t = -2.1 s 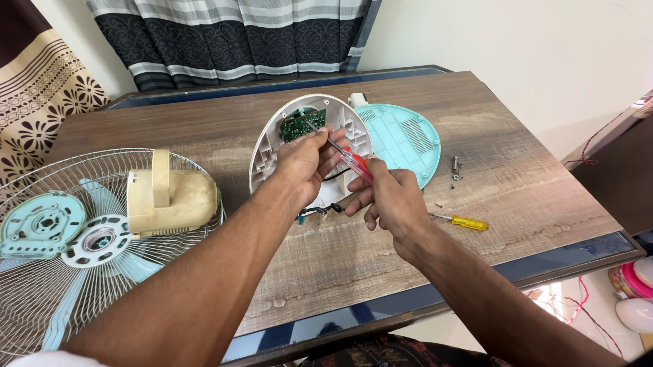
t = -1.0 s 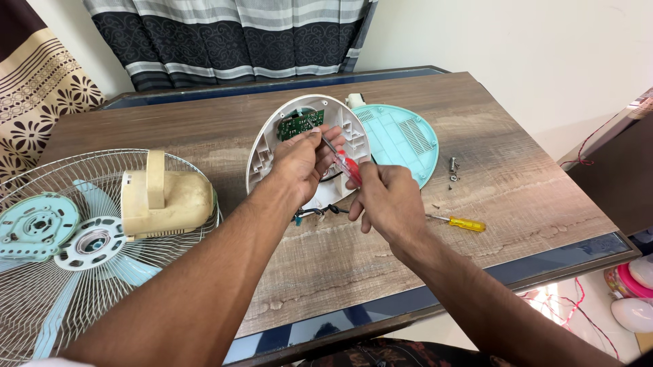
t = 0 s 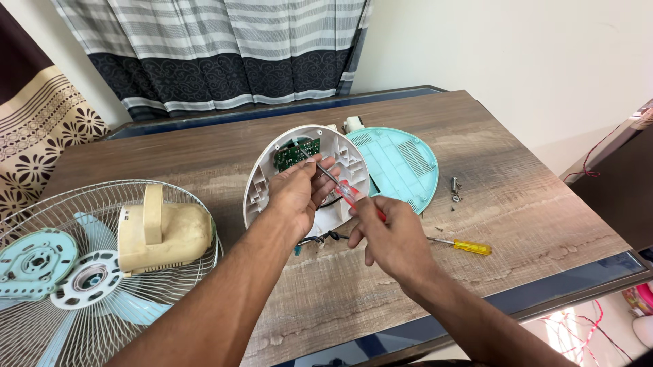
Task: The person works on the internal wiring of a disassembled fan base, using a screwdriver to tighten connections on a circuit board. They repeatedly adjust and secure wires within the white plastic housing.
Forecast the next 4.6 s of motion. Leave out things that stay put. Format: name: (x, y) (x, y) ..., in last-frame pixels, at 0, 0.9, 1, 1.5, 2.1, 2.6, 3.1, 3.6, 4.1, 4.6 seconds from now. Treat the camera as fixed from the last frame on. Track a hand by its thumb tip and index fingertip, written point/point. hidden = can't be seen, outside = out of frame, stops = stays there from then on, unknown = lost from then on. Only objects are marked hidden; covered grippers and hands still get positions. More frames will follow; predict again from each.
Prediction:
red-handled screwdriver: (345, 189) (346, 187) (345, 188) (345, 204) (359, 189) (361, 190) (358, 189) (356, 192) (348, 202) (318, 216)
left hand: (311, 161)/(321, 157) (318, 160)/(321, 157) (317, 161)/(322, 157) (324, 172)/(326, 163) (313, 153)/(294, 123) (308, 150)/(297, 128) (306, 151)/(293, 132) (302, 155)/(291, 123) (312, 179)/(307, 174) (299, 180)/(298, 171)
right hand: (361, 202)/(350, 219) (358, 200)/(370, 204) (368, 194)/(366, 218) (346, 225)/(352, 223) (357, 207)/(354, 220) (361, 207)/(354, 213) (358, 207)/(351, 216) (356, 212)/(349, 218) (353, 216)/(343, 235) (323, 229)/(333, 243)

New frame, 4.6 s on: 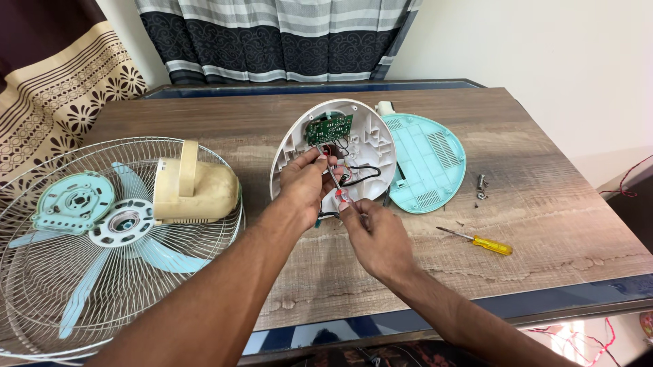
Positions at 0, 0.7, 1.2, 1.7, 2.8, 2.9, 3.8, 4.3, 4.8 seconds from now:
red-handled screwdriver: (340, 194) (339, 194) (341, 187) (343, 188) (347, 182) stops
right hand: (344, 207)/(351, 223) (341, 223)/(360, 209) (353, 202)/(348, 216) (361, 199)/(334, 222) (372, 203)/(342, 215) (371, 203)/(341, 215) (364, 196)/(362, 207) (375, 191)/(347, 212) (353, 207)/(371, 192)

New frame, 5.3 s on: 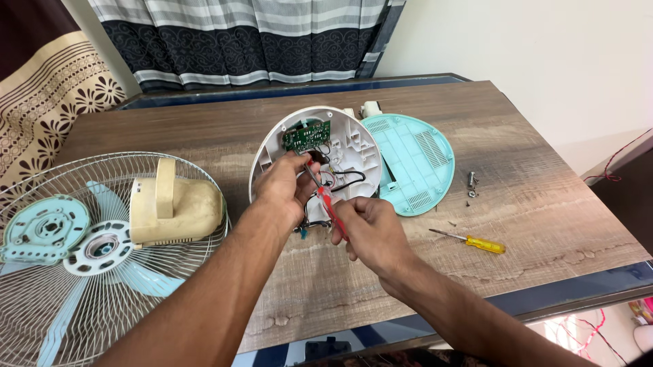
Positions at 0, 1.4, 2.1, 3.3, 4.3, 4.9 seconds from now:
red-handled screwdriver: (322, 193) (326, 188) (323, 185) (328, 186) (329, 184) (325, 180)
right hand: (336, 206)/(330, 225) (339, 196)/(331, 212) (327, 207)/(343, 196) (330, 210)/(344, 192) (341, 189)/(336, 207) (325, 201)/(341, 188)

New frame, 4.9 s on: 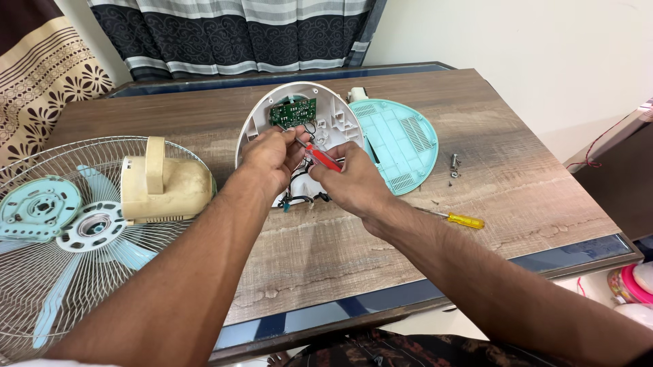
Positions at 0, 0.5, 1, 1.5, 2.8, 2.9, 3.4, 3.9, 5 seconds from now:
red-handled screwdriver: (311, 151) (313, 154) (309, 163) stops
right hand: (311, 170)/(327, 161) (316, 162)/(324, 171) (323, 164)/(304, 185) (313, 186)/(332, 164) (315, 185)/(331, 166) (314, 182)/(330, 177) (328, 166)/(309, 188) stops

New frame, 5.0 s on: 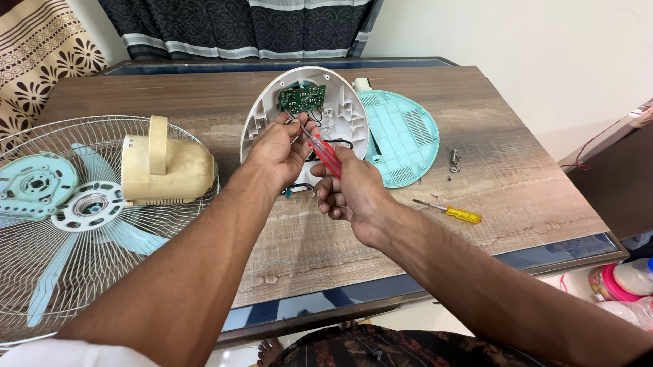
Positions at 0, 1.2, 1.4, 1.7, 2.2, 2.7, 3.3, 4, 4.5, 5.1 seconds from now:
right hand: (341, 148)/(315, 174) (325, 156)/(317, 186) (325, 153)/(316, 186) (329, 151)/(312, 187) (319, 156)/(318, 175) (310, 166)/(322, 171) (323, 152)/(308, 181) (316, 157)/(319, 176) (315, 156)/(321, 182) (327, 151)/(315, 179)

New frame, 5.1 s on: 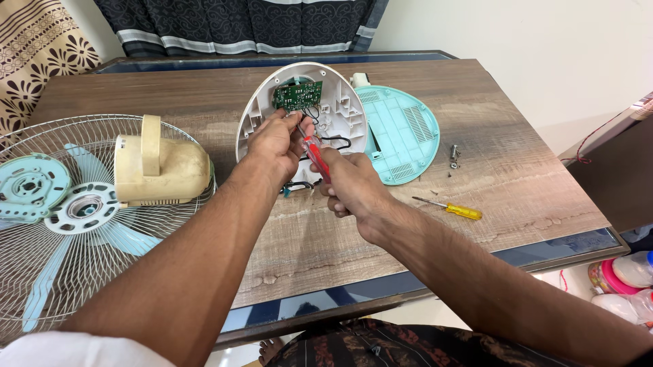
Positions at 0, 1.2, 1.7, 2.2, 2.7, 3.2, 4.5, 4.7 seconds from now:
left hand: (298, 115)/(286, 108) (298, 111)/(297, 111) (298, 112)/(299, 111) (299, 114)/(302, 110) (302, 113)/(305, 108) (304, 115)/(302, 107) stops
right hand: (325, 148)/(314, 177) (325, 148)/(325, 165) (343, 136)/(325, 165) (336, 145)/(329, 170) (329, 158)/(333, 172) (344, 149)/(325, 176) (327, 160)/(327, 177) (328, 158)/(325, 173)

